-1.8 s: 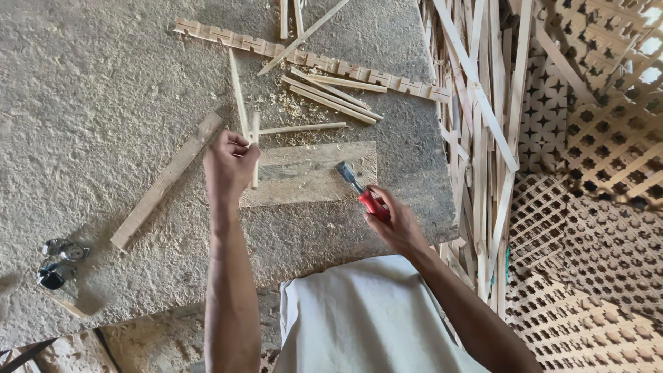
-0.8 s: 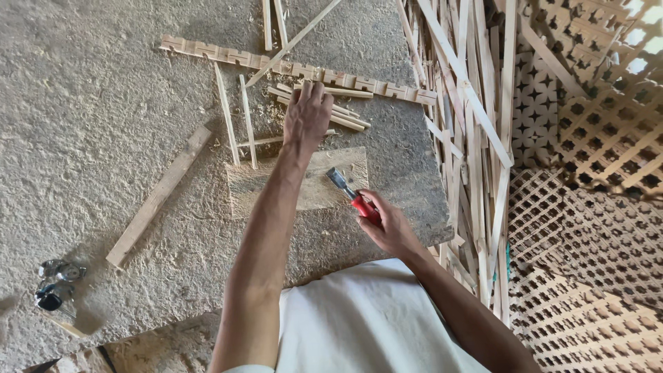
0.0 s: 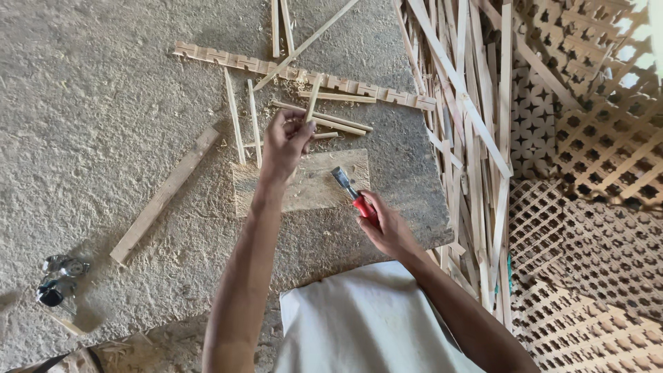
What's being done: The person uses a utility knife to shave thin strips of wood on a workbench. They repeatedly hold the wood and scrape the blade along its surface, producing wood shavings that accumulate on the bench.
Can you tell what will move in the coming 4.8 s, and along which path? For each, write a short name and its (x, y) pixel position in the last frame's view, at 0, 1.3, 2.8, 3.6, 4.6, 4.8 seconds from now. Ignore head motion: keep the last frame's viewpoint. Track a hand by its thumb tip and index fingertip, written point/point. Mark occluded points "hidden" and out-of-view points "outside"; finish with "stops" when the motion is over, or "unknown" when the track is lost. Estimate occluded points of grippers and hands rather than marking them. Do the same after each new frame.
red-handled chisel: (356, 198) (331, 191) (330, 178) stops
thin wooden stick: (310, 115) (309, 157) (306, 154) (314, 149) (310, 142) (309, 143)
left hand: (316, 122)/(307, 117) (312, 173)/(320, 163) (314, 157)/(322, 177) (316, 161)/(328, 166) (312, 153)/(324, 164) (313, 158)/(322, 167)
right hand: (362, 221)/(360, 196) (332, 207)/(326, 179) (331, 194)/(327, 168) stops

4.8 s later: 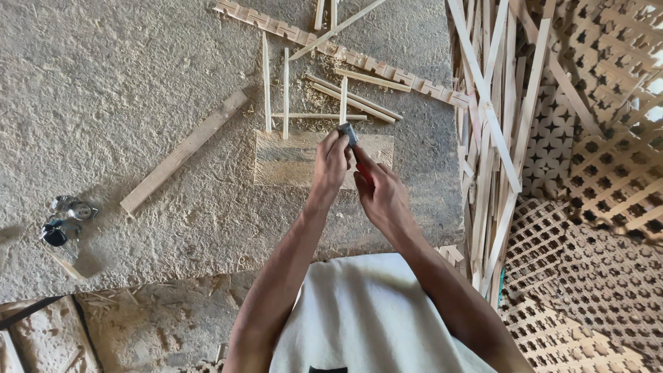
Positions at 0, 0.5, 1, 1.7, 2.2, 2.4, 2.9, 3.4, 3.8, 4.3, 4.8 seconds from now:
red-handled chisel: (359, 157) (360, 156) (358, 149) (361, 159) (359, 155) (359, 154) (361, 153) (360, 161) (357, 154) (354, 143) (354, 147)
left hand: (344, 136)/(351, 147) (348, 137)/(355, 140) (348, 131)/(352, 147) (338, 126)/(352, 134) (347, 136)/(352, 150) (346, 137)/(350, 154) (348, 136)/(349, 166) (343, 134)/(347, 154) (342, 133)/(346, 155) (342, 126)/(345, 155) (342, 122)/(347, 145)
right hand: (356, 174)/(356, 146) (357, 172)/(359, 146) (357, 167)/(358, 140) (357, 176)/(358, 146) (357, 174)/(358, 146) (356, 171)/(357, 144) (359, 172)/(359, 145) (359, 178)/(358, 149) (356, 171)/(353, 143) (354, 162)/(353, 133) (352, 164)/(349, 133)

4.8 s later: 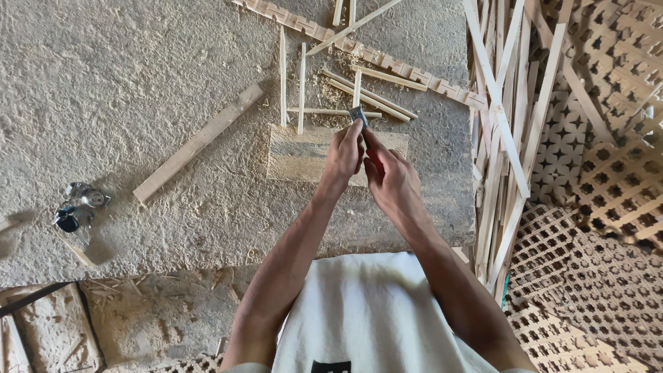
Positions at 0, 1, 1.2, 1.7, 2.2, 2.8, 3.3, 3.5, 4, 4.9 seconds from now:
left hand: (359, 118)/(363, 141) (362, 122)/(364, 149) (364, 122)/(363, 152) (368, 119)/(367, 142) (365, 121)/(367, 139) (369, 122)/(370, 141) (369, 127)/(374, 147) (368, 127)/(372, 153) (363, 129)/(369, 146) (362, 135)/(363, 158)
right hand: (367, 160)/(366, 129) (371, 159)/(372, 130) (372, 158)/(373, 129) (373, 164)/(372, 138) (377, 160)/(375, 136) (379, 159)/(377, 135) (382, 162)/(381, 137) (382, 162)/(379, 136) (380, 173)/(374, 146) (371, 163)/(369, 140)

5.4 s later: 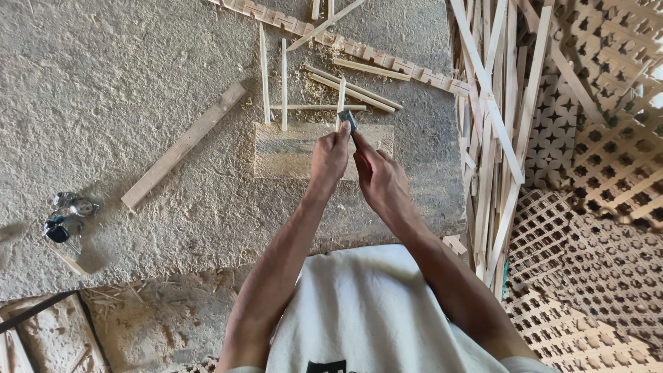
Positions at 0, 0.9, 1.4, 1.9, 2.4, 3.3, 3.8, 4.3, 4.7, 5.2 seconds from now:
red-handled chisel: (358, 144) (363, 154) (371, 150) (364, 148) (362, 155) (356, 154) (354, 154) (351, 142) (372, 146) (361, 157)
thin wooden stick: (339, 118) (342, 115) (350, 113) (345, 116) (348, 115) (344, 117) (340, 119) (335, 112) (330, 106) (325, 105)
left hand: (347, 126)/(346, 156) (344, 129)/(348, 143) (352, 129)/(357, 139) (348, 127)/(355, 143) (349, 131)/(362, 128) (340, 126)/(353, 137) (337, 131)/(347, 149) (329, 120)/(346, 137) (325, 125)/(337, 117) (321, 123)/(332, 113)
right hand: (355, 156)/(353, 133) (363, 168)/(359, 143) (369, 163)/(366, 139) (363, 160)/(359, 139) (361, 167)/(360, 143) (356, 166)/(353, 143) (351, 164)/(349, 141) (349, 155)/(347, 132) (372, 145)/(379, 126) (360, 158)/(359, 141)

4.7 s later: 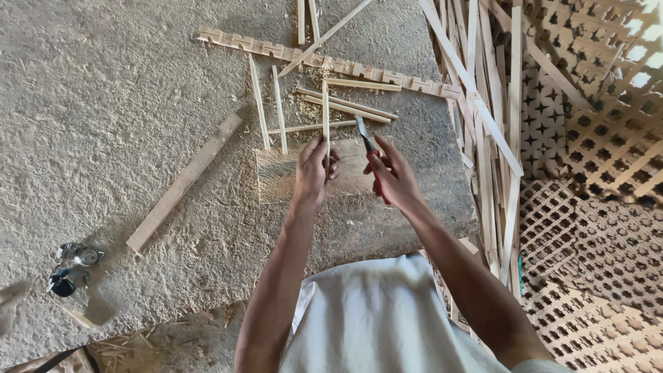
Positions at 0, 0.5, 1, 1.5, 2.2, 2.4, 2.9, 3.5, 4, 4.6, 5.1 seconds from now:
red-handled chisel: (373, 159) (363, 171) (355, 170) (357, 163) (360, 153) (362, 153) (361, 151) (361, 141) (361, 151) stops
thin wooden stick: (326, 125) (321, 125) (325, 120) (333, 114) (333, 111) (336, 110) (335, 112) (339, 106) (338, 116) stops
left hand: (324, 144)/(334, 135) (319, 142)/(329, 131) (321, 140)/(330, 127) (332, 138)/(337, 125) (333, 132)/(340, 120) (335, 132)/(341, 122) (334, 132)/(343, 131) (339, 121)/(346, 131) (335, 127)/(343, 139) (345, 132)/(354, 133) (341, 134)/(347, 133)
right hand: (373, 158)/(377, 138) (364, 172)/(359, 155) (353, 175)/(348, 147) (354, 175)/(349, 148) (356, 167)/(350, 141) (358, 165)/(351, 140) (356, 164)/(351, 138) (356, 152)/(352, 128) (354, 163)/(350, 138) stops

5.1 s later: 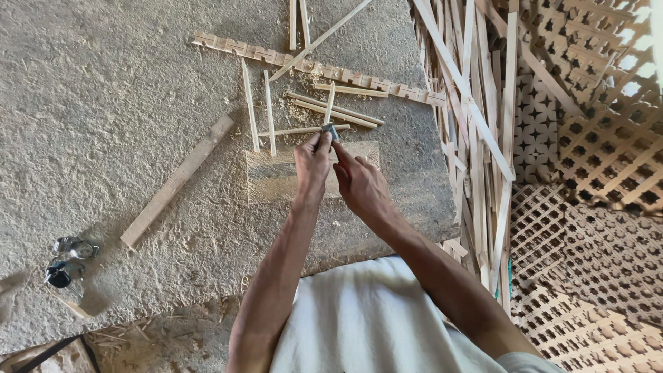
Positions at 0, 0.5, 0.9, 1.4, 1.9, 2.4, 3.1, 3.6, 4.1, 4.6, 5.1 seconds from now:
red-handled chisel: (342, 156) (346, 155) (359, 165) (375, 161) (375, 161) (371, 161) (359, 169) (343, 164) (340, 162) (340, 156) (341, 164)
thin wooden stick: (326, 123) (330, 125) (313, 121) (317, 130) (327, 142) (317, 156) (304, 134) (317, 127) stops
left hand: (328, 139)/(334, 138) (328, 138)/(338, 148) (317, 132)/(322, 126) (322, 138)/(328, 141) (307, 146)/(296, 121) (312, 170)/(310, 170) (307, 147)/(320, 148) (322, 140)/(319, 152) (320, 139)/(327, 133) (322, 139)/(335, 137) (319, 140)/(329, 132)
right hand: (335, 167)/(333, 144) (340, 162)/(339, 141) (360, 176)/(359, 161) (339, 164)/(337, 158) (354, 172)/(346, 162) (356, 162)/(363, 122) (367, 187)/(368, 174) (346, 176)/(341, 157) stops

